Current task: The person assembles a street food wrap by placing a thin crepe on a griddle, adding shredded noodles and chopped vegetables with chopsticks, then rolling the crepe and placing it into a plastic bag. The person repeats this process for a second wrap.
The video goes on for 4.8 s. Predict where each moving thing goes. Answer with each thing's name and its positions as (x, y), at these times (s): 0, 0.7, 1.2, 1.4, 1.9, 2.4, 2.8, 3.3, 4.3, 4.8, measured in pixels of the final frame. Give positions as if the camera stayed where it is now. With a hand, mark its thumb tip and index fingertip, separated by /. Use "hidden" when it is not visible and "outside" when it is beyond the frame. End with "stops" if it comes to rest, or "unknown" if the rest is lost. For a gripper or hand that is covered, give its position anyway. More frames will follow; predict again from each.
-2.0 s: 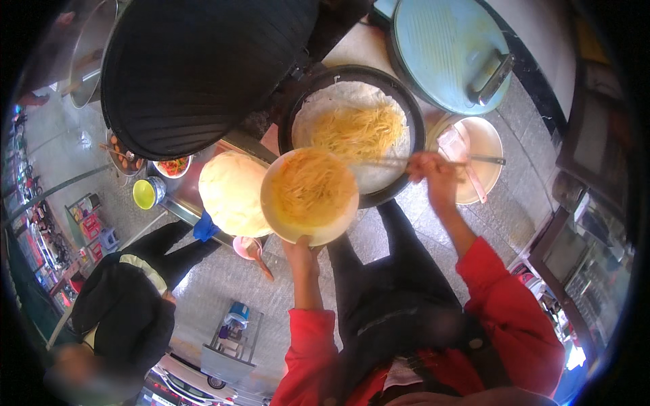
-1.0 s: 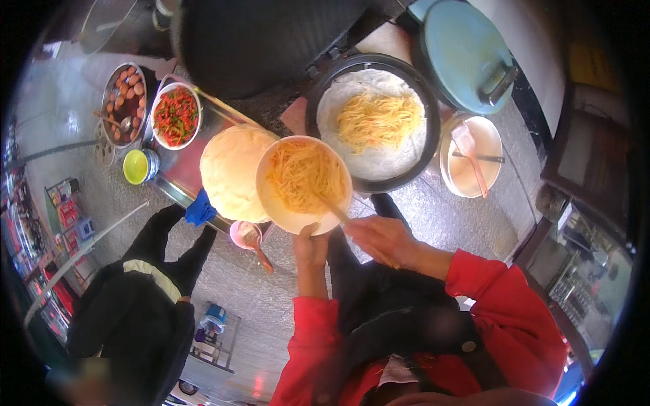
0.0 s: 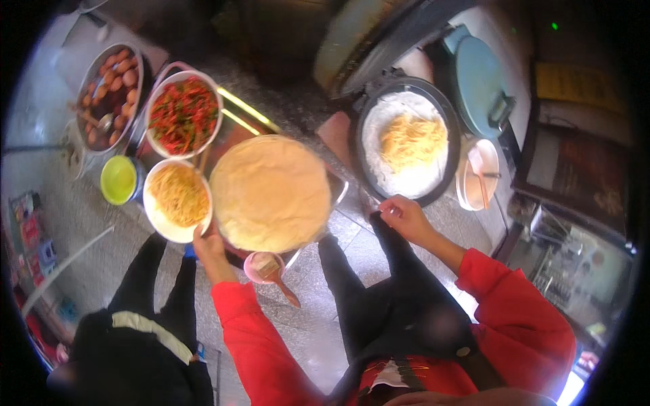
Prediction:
pair of wooden chopsticks: (202, 162) (202, 162) (202, 162) (202, 162) (202, 162) (202, 162) (202, 162) (184, 175) (433, 170) (437, 167)
pile of yellow shredded noodle filling: (412, 141) (412, 141) (418, 139) (426, 139) (418, 143) (419, 143) (414, 145) (414, 145) (427, 145) (424, 143)
left hand: (202, 223)/(197, 214) (280, 236)/(271, 230) (389, 190)/(377, 173) (404, 186)/(396, 165) (373, 189)/(363, 176) (377, 155)/(379, 139) (358, 280)/(353, 272) (333, 333)/(328, 326) (376, 309)/(368, 300) (379, 305)/(371, 295)
right hand: (386, 215)/(384, 209) (365, 159)/(367, 157) (404, 156)/(405, 157) (420, 162)/(422, 163) (385, 171)/(382, 172) (422, 180)/(419, 180) (373, 193)/(370, 190) (180, 160)/(184, 152) (433, 181)/(428, 168) (443, 174)/(436, 166)

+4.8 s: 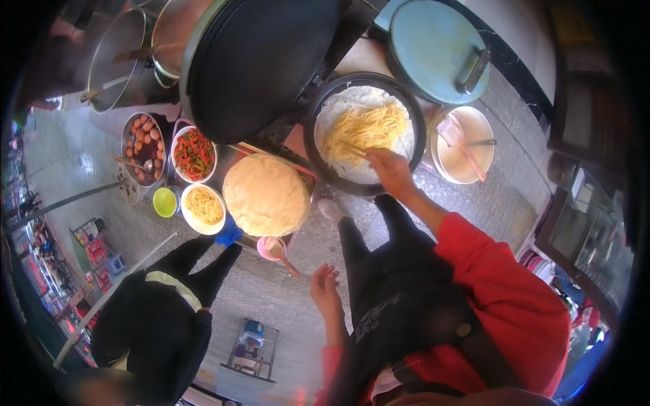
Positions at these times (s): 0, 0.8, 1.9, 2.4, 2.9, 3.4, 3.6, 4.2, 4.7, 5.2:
pair of wooden chopsticks: (364, 153) (419, 134) (411, 89) (427, 125) (392, 129) (369, 118) (366, 128) (397, 142) (408, 118) (433, 122)
left hand: (330, 274)/(326, 265) (346, 263)/(341, 255) (358, 254)/(352, 247) (360, 254)/(356, 246) (360, 257)/(355, 248) (354, 263)/(348, 255) (356, 261)/(351, 252) (359, 255)/(354, 247) stops
right hand: (374, 158)/(370, 151) (442, 128)/(431, 128) (430, 81)/(421, 82) (450, 115)/(442, 117) (403, 116)/(396, 121) (382, 106)/(376, 108) (374, 115)/(371, 121) (418, 132)/(414, 134) (428, 107)/(422, 110) (454, 116)/(447, 118)

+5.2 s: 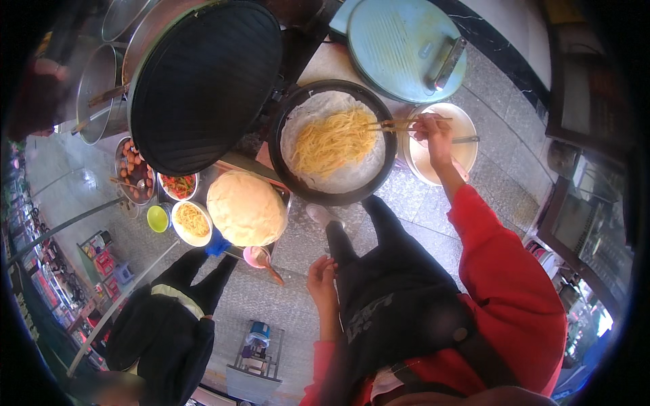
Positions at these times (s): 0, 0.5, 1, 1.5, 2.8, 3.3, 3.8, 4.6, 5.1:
pair of wooden chopsticks: (404, 125) (375, 141) (376, 137) (318, 150) (363, 127) (354, 131) (333, 146) (196, 216) (367, 135)
pile of yellow shredded noodle filling: (334, 141) (334, 143) (330, 145) (322, 149) (324, 148) (324, 148) (318, 156) (318, 156) (330, 143)
left hand: (329, 266)/(325, 257) (330, 265)/(326, 257) (330, 266)/(325, 258) (324, 271)/(320, 262) (327, 272)/(323, 263) (326, 270)/(322, 262) (324, 266)/(318, 256) (280, 304)/(275, 296) (307, 282)/(301, 272)
right hand: (427, 116)/(419, 119) (383, 155)/(378, 148) (381, 151)/(377, 143) (323, 147)/(320, 144) (369, 119)/(367, 121) (356, 125)/(355, 125) (354, 129)/(351, 131) (197, 211)/(198, 211) (370, 136)/(368, 130)

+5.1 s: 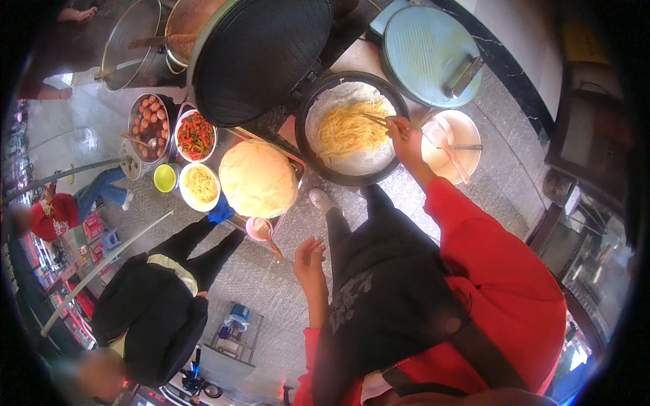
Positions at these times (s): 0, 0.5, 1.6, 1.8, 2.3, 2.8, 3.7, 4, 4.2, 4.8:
pair of wooden chopsticks: (387, 124) (394, 115) (403, 114) (395, 111) (389, 112) (386, 118) (225, 176) (345, 125) (360, 121) (375, 107)
left hand: (316, 249)/(312, 239) (329, 244)/(323, 236) (320, 248)/(316, 239) (311, 253)/(307, 245) (314, 258)/(309, 250) (311, 257)/(306, 248) (278, 275)/(275, 268) (295, 263)/(291, 254) (309, 256)/(305, 248) (318, 250)/(314, 242)
right hand: (390, 125)/(388, 120) (398, 113)/(395, 112) (412, 105)/(405, 111) (399, 106)/(395, 112) (391, 106)/(389, 108) (405, 105)/(398, 107) (230, 166)/(231, 167) (354, 120)/(350, 120) (371, 115)/(367, 116) (383, 101)/(378, 102)

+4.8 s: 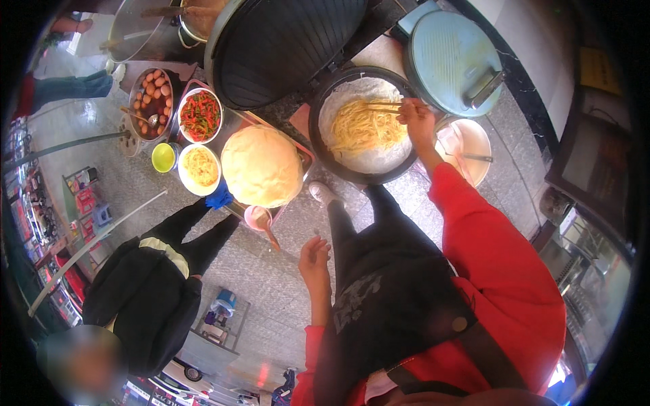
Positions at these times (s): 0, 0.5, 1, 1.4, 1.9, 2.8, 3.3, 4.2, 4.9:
pair of wooden chopsticks: (396, 108) (384, 103) (392, 110) (357, 136) (392, 131) (360, 144) (373, 137) (396, 130) (391, 118)
right hand: (405, 103)/(400, 103) (394, 96)/(390, 98) (394, 111)/(392, 108) (362, 151)/(358, 141) (398, 147)/(395, 140) (367, 146)/(364, 143) (383, 128)/(379, 130) (401, 143)/(398, 134) (393, 133)/(391, 123)

